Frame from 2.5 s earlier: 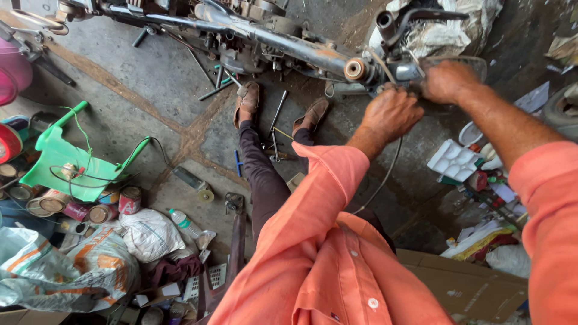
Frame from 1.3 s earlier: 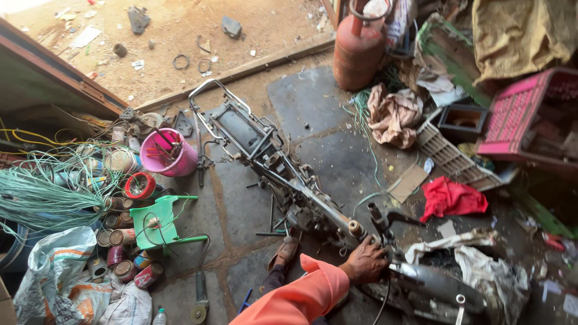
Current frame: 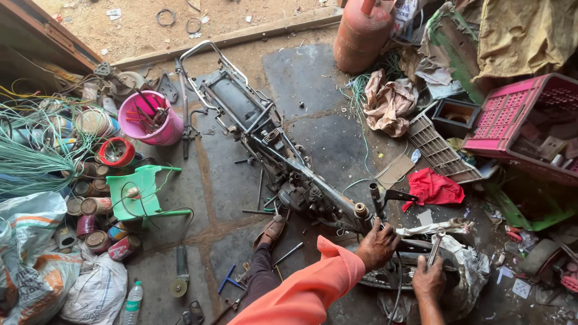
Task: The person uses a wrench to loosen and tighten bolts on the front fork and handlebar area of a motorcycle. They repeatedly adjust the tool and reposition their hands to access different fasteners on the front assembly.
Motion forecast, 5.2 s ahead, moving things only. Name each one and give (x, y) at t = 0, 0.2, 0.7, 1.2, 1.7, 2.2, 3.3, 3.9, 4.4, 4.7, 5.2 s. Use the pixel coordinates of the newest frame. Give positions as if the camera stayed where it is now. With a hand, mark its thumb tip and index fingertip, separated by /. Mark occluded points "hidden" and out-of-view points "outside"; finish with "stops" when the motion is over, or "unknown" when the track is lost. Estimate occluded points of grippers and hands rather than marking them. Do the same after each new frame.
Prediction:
silver ring wrench: (434, 251) (428, 247) (432, 263) (417, 248) (432, 259) (432, 266) (407, 297) (438, 262) (389, 225) (349, 191) (361, 249)
dark control cable: (398, 284) (397, 288) (395, 289) (395, 289) (395, 289) (381, 278) (396, 289) (415, 217) (389, 196) (376, 186) (372, 184)
motorcycle front fork with wheel and chrome fender: (411, 253) (407, 256) (388, 264) (388, 264) (408, 254) (406, 256) (403, 254) (395, 258) stops
left hand: (390, 251)/(396, 234) (391, 255)/(399, 237) (353, 306)/(350, 289) (343, 307)/(338, 293) (368, 315)/(362, 316) (351, 310)/(348, 312) outside (335, 255)/(334, 248) (355, 212)/(350, 219) (348, 200)/(347, 203) (342, 181)/(339, 182)
right hand: (420, 253)/(434, 253) (419, 250)/(431, 250) (418, 260)/(430, 261) (407, 256)/(412, 242) (423, 268)/(429, 263) (423, 272)/(428, 268) (388, 299)/(399, 306) (427, 269)/(434, 268) (379, 239)/(383, 242) (338, 196)/(342, 201) (349, 246)/(350, 251)

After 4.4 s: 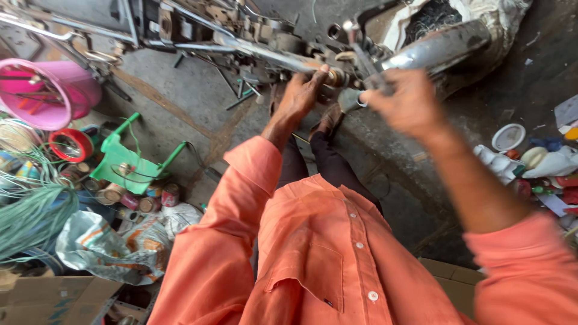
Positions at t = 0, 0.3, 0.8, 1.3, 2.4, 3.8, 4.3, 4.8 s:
silver ring wrench: (366, 61) (288, 56) (350, 116) (377, 136) (400, 155) (396, 159) (389, 200) (367, 224)
dark control cable: (336, 45) (316, 46) (321, 45) (306, 61) hidden hidden (360, 43) (370, 30)
left hand: (320, 66)/(322, 75) (302, 55)/(305, 57) (282, 25)/(281, 28) (269, 44)/(287, 44) (335, 39)/(334, 40) (315, 56)/(315, 50) (353, 57)/(352, 60) (392, 47)/(389, 53)
right hand: (363, 94)/(371, 89) (279, 81)/(290, 79) (334, 129)/(341, 125) (362, 146)/(367, 142) (383, 164)/(388, 161) (381, 166)/(385, 166) (373, 212)/(377, 208) (359, 222)/(367, 219)

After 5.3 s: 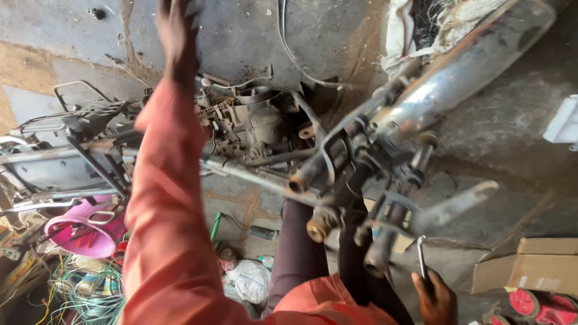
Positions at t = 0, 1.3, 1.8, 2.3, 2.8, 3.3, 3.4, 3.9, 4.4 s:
silver ring wrench: (423, 262) (465, 195) (508, 177) (507, 161) (407, 146) (350, 151) (340, 157) (325, 159) (327, 157)
right hand: (416, 280)/(420, 270) (467, 215)/(470, 203) (504, 185)/(507, 186) (497, 165)/(491, 167) (406, 152)/(395, 136) (363, 160)/(351, 145) (357, 165)/(344, 151) (339, 170)/(329, 154) (340, 169)/(328, 152)

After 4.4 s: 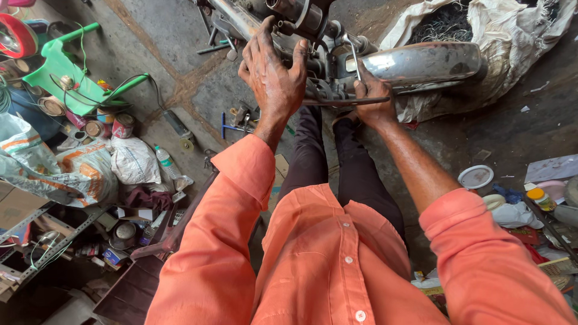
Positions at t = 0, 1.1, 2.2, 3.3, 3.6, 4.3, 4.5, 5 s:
silver ring wrench: (357, 61) (363, 56) (354, 66) (371, 64) (383, 50) (350, 47) (335, 44) hidden
motorcycle front fork with wheel and chrome fender: (393, 65) (393, 65) (393, 65) (393, 65) (393, 65) (382, 75) (378, 71) (380, 86)
left hand: (304, 45)/(269, 18) (299, 46)/(265, 15) (298, 48)/(265, 22) (297, 46)/(274, 35) (296, 48)/(271, 29) (300, 45)/(266, 21) (294, 43)/(268, 19) (291, 43)/(270, 15)
right hand: (357, 83)/(361, 59) (372, 71)/(372, 56) (351, 78)/(354, 61) (379, 83)/(379, 64) (395, 70)/(395, 49) (363, 54)/(373, 65) (347, 41)/(360, 42) (352, 63)/(357, 57)

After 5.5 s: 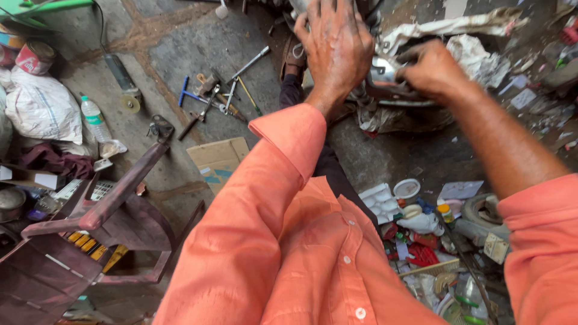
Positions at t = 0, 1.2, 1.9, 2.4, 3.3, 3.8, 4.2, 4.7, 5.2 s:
silver ring wrench: hidden (385, 41) (386, 32) (471, 42) (377, 40) (377, 43) (376, 44) (426, 39) (399, 30)
motorcycle front fork with wheel and chrome fender: (388, 77) (388, 68) (387, 63) (387, 60) (400, 53) (400, 57) (400, 57) (400, 57) (394, 67)
left hand: (355, 19)/outside (349, 16)/(345, 8) unknown
right hand: (400, 76)/(400, 62) (383, 57)/(391, 54) (391, 50)/(397, 37) (472, 66)/(471, 46) (371, 71)/(379, 51) (367, 72)/(378, 53) (371, 76)/(385, 53) (409, 67)/(417, 51) (410, 43)/(404, 48)

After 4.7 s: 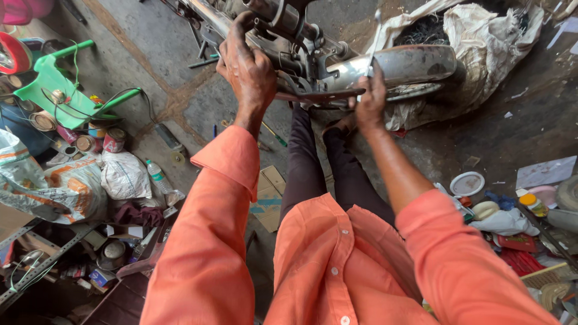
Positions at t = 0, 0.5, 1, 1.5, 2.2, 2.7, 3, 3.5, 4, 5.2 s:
silver ring wrench: (373, 50) (341, 50) (337, 44) (333, 56) (351, 40) (335, 41) (335, 50) (371, 60) (263, 37) (255, 30)
motorcycle front fork with wheel and chrome fender: (370, 70) (365, 80) (366, 80) (364, 79) (370, 79) (371, 80) (368, 82) (364, 81) (360, 80) (361, 70)
left hand: (255, 55)/(250, 15) (263, 58)/(256, 22) (281, 62)/(264, 27) (282, 60)/(263, 24) (282, 56)/(265, 21) (281, 53)/(265, 19) (280, 54)/(264, 20) (276, 51)/(262, 19) (287, 32)/(285, 38) (278, 28)/(278, 30)
right hand: (362, 78)/(372, 61) (353, 57)/(354, 63) (343, 33)/(344, 43) (352, 67)/(358, 64) (367, 44)/(373, 45) (344, 22)/(354, 28) (340, 36)/(348, 31) (385, 76)/(383, 63) (311, 77)/(314, 60) (360, 43)/(365, 42)

